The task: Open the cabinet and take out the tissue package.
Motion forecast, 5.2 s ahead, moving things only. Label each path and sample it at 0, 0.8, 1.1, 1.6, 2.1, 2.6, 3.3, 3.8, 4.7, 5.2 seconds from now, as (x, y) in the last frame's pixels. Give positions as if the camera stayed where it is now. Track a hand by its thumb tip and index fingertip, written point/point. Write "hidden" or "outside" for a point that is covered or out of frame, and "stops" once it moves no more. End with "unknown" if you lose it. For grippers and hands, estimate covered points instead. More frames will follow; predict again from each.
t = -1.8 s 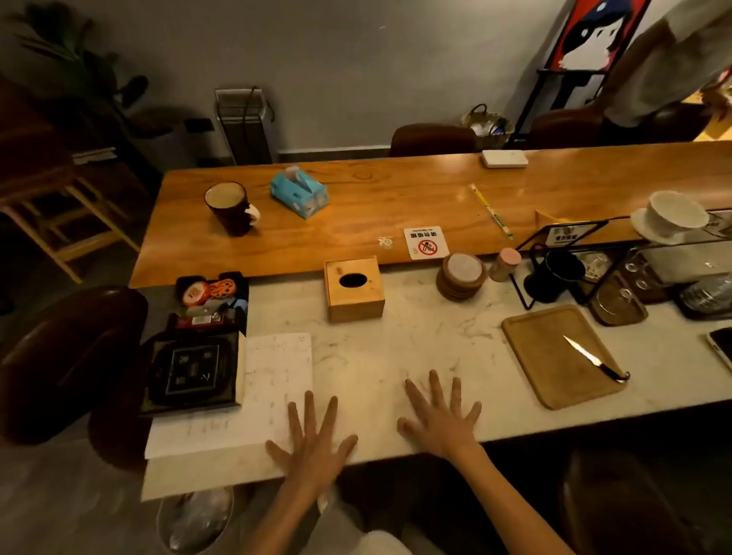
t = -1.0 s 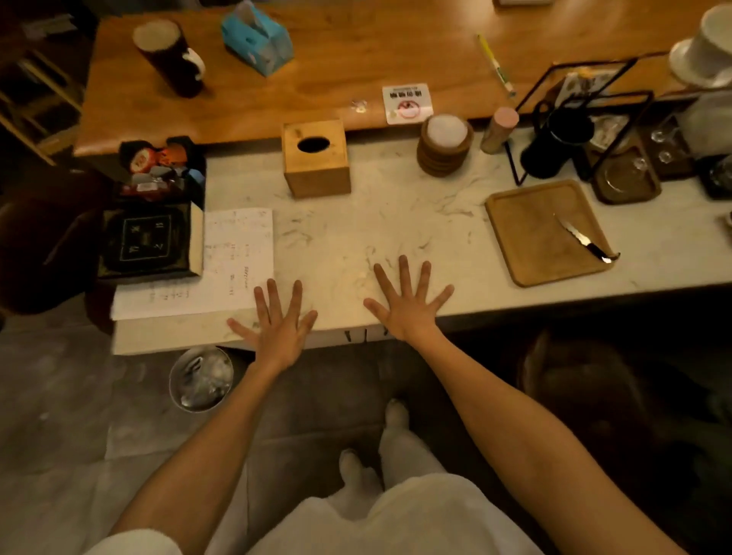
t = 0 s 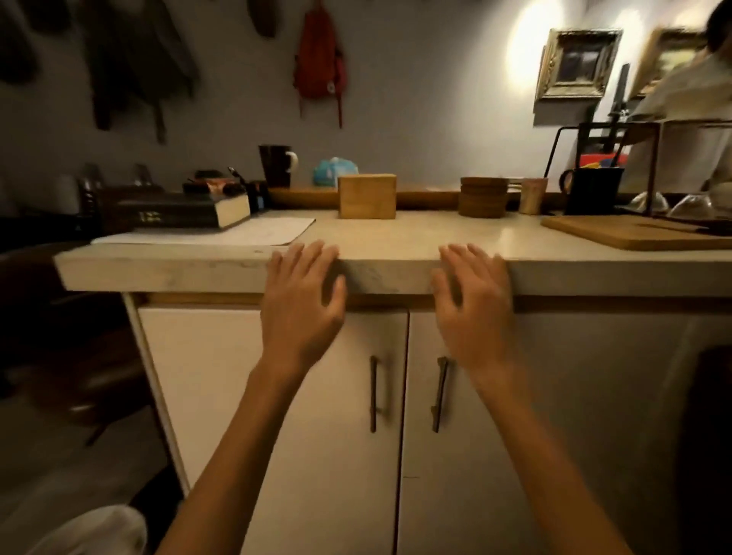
white cabinet door: (286, 429) (265, 508) (194, 549) outside outside outside outside outside (279, 456) (287, 431)
clear plastic bag: hidden hidden hidden hidden (280, 420) (289, 434) (237, 457) (361, 424) (489, 403) (438, 316)
stack of white tissues: hidden hidden hidden hidden (292, 409) (296, 428) (217, 446) (384, 420) (513, 406) (471, 308)
left hand: (342, 274)/(341, 245) (294, 366)/(206, 350) (186, 450)/(162, 382) (88, 409)/(21, 374) (112, 382)/(77, 334) (127, 375)/(78, 333) outside (180, 502)/(202, 433) (387, 374)/(333, 318) (325, 327)/(321, 285)
right hand: (443, 270)/(438, 250) (432, 492)/(389, 471) outside/(159, 548) (214, 463)/(213, 454) (284, 468)/(291, 387) (306, 469)/(282, 437) (221, 447)/(200, 409) (402, 445)/(368, 388) (531, 420)/(506, 376) (491, 354)/(485, 284)

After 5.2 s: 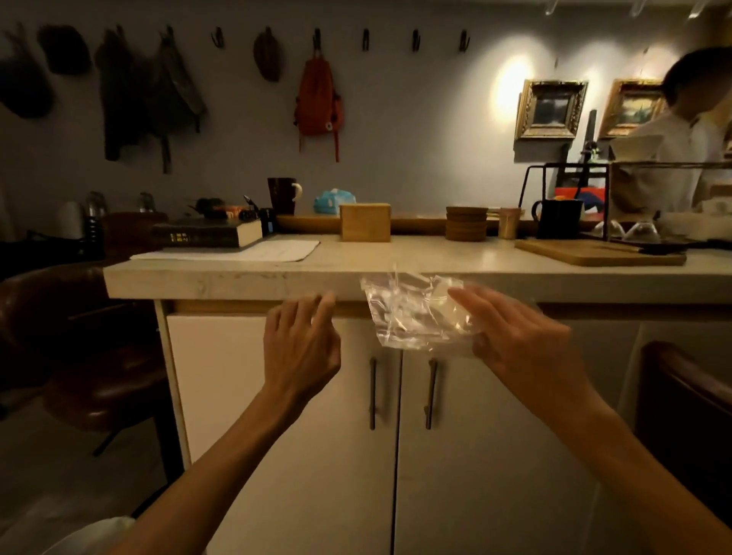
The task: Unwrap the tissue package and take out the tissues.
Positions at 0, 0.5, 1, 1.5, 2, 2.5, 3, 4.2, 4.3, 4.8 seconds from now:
clear plastic bag: (426, 315) (443, 248) (438, 239) (437, 237) (446, 247) (441, 252) (439, 248) (431, 226) (422, 189) (407, 126)
stack of white tissues: (452, 309) (446, 274) (441, 249) (449, 229) (453, 241) (451, 247) (446, 242) (436, 222) (431, 189) (413, 129)
left hand: (334, 326)/(330, 292) (328, 257)/(329, 258) (327, 252)/(322, 256) (331, 239)/(320, 254) (391, 230)/(389, 242) (380, 244)/(384, 249) (375, 242)/(375, 246) (378, 221)/(381, 219) (376, 187)/(380, 188) (373, 117)/(378, 116)
right hand: (468, 345)/(461, 287) (427, 254)/(418, 226) (422, 259)/(422, 225) (493, 217)/(510, 222) (504, 234)/(506, 251) (496, 246)/(501, 256) (478, 235)/(484, 241) (470, 223)/(463, 221) (466, 189)/(456, 188) (433, 120)/(425, 124)

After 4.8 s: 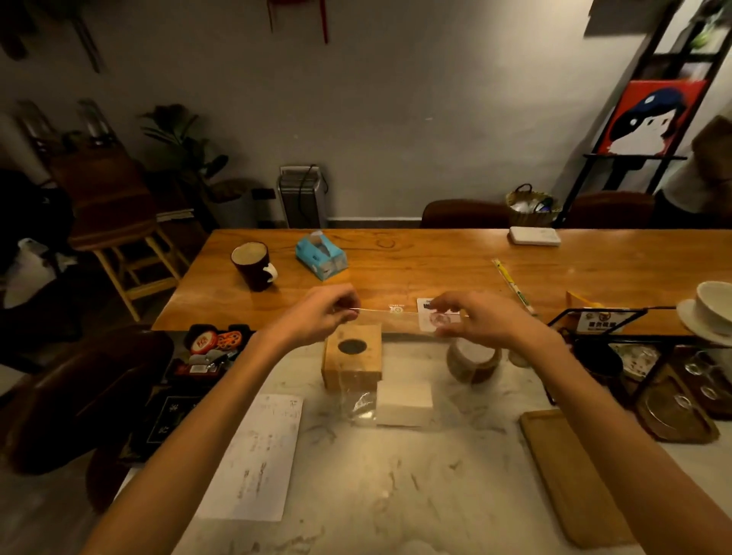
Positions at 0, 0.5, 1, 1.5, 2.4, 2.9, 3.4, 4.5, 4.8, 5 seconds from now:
clear plastic bag: (398, 372) (392, 351) (404, 348) (393, 372) (359, 302) (370, 264) (345, 208) (364, 169) (355, 157) (365, 180)
stack of white tissues: (404, 404) (391, 383) (411, 369) (406, 409) (371, 332) (351, 333) (346, 286) (410, 251) (403, 263) (408, 290)
left hand: (354, 315)/(361, 310) (383, 302)/(388, 299) (339, 310)/(348, 312) (349, 313)/(356, 319) (360, 243)/(375, 240) (342, 222)/(356, 217) (277, 146)/(288, 129) (415, 59)/outside outside outside
right hand: (438, 330)/(428, 306) (408, 300)/(405, 293) (474, 311)/(462, 304) (406, 310)/(400, 290) (349, 236)/(344, 216) (400, 141)/(397, 142) (396, 207)/(425, 170) (403, 160)/(472, 64) (394, 175)/(457, 78) (410, 177)/(472, 85)

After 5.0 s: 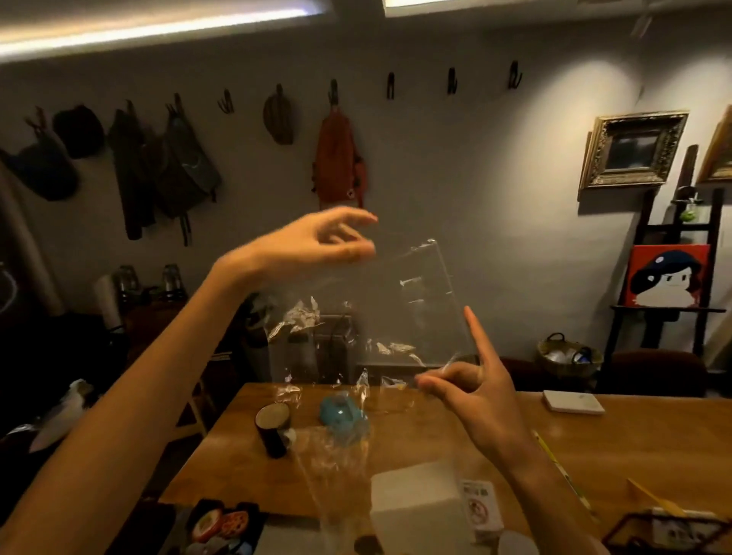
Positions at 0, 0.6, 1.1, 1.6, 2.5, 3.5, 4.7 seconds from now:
clear plastic bag: (377, 383) (420, 450) (406, 479) outside outside outside outside
stack of white tissues: (420, 507) outside (420, 542) outside outside outside (411, 516)
left hand: (372, 249)/(381, 226) (388, 362)/(388, 366) (405, 396)/(405, 418) (410, 511)/(409, 535) outside outside (334, 506)/(354, 504)
right hand: (418, 381)/(466, 304) (477, 479)/(488, 416) (525, 467)/(498, 461) outside/(413, 553) outside outside (418, 531)/(405, 471)

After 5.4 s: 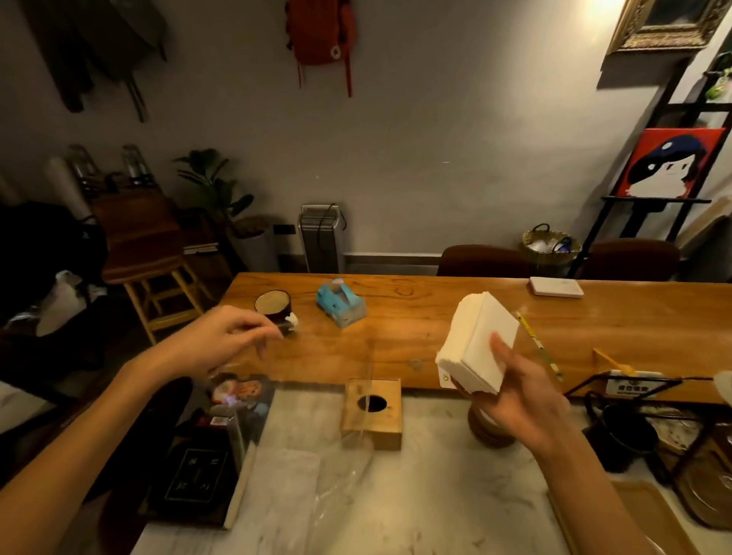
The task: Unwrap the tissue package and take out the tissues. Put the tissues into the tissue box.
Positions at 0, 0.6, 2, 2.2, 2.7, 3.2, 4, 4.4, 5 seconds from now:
clear plastic bag: (303, 423) (234, 387) (272, 438) stops
stack of white tissues: (477, 342) (457, 424) (439, 514) (445, 515) (445, 515) (445, 515) (445, 515) (445, 515) (450, 524)
wooden tissue box: (373, 415) (373, 415) (373, 415) (373, 415) (369, 442) (356, 525) (360, 526) stops
wooden lid with oval hole: (372, 404) (372, 404) (372, 404) (372, 404) (368, 435) (354, 521) (360, 461) stops
left hand: (279, 332)/(287, 342) (145, 374)/(177, 343) (288, 503)/(287, 456) (329, 416)/(321, 389) (339, 422)/(354, 435) (323, 532)/(323, 499) (317, 537)/(318, 496) (341, 507)/(350, 480) (444, 544)/(423, 536)
right hand: (497, 330)/(474, 326) (445, 426)/(449, 415) (424, 506)/(444, 469) (421, 427)/(437, 414) (404, 429)/(385, 433) (364, 545)/(396, 502) (375, 456)/(379, 447) (403, 449)/(405, 433) (448, 512)/(447, 484)

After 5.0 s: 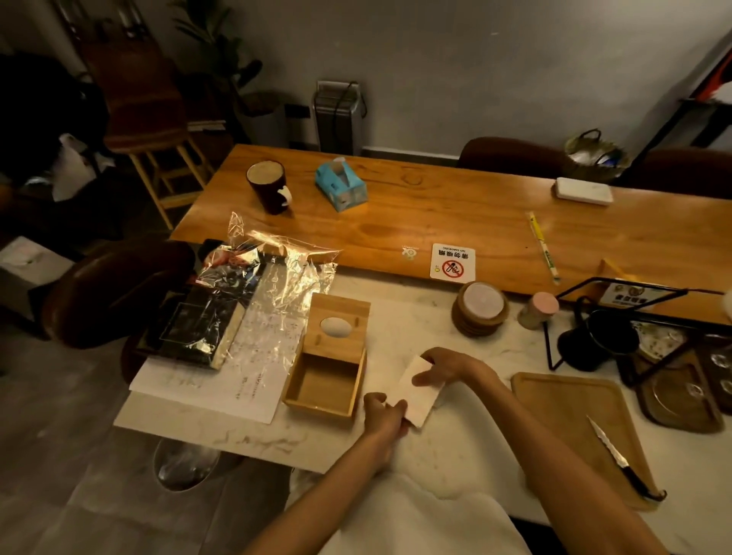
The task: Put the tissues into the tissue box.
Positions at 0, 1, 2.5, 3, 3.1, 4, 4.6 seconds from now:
stack of white tissues: (415, 390) (444, 410) (446, 400) (426, 377) (383, 362) (321, 388) (330, 390)
left hand: (405, 403)/(388, 395) (425, 435)/(422, 383) (302, 343)/(304, 333) (300, 352)/(313, 337) (302, 351)/(312, 337) (301, 355)/(312, 340) (302, 358)/(313, 340)
right hand: (414, 380)/(419, 360) (448, 435)/(478, 389) (459, 400)/(443, 394) (426, 381)/(422, 368) (375, 366)/(381, 346) (312, 377)/(307, 365) (335, 376)/(328, 357)

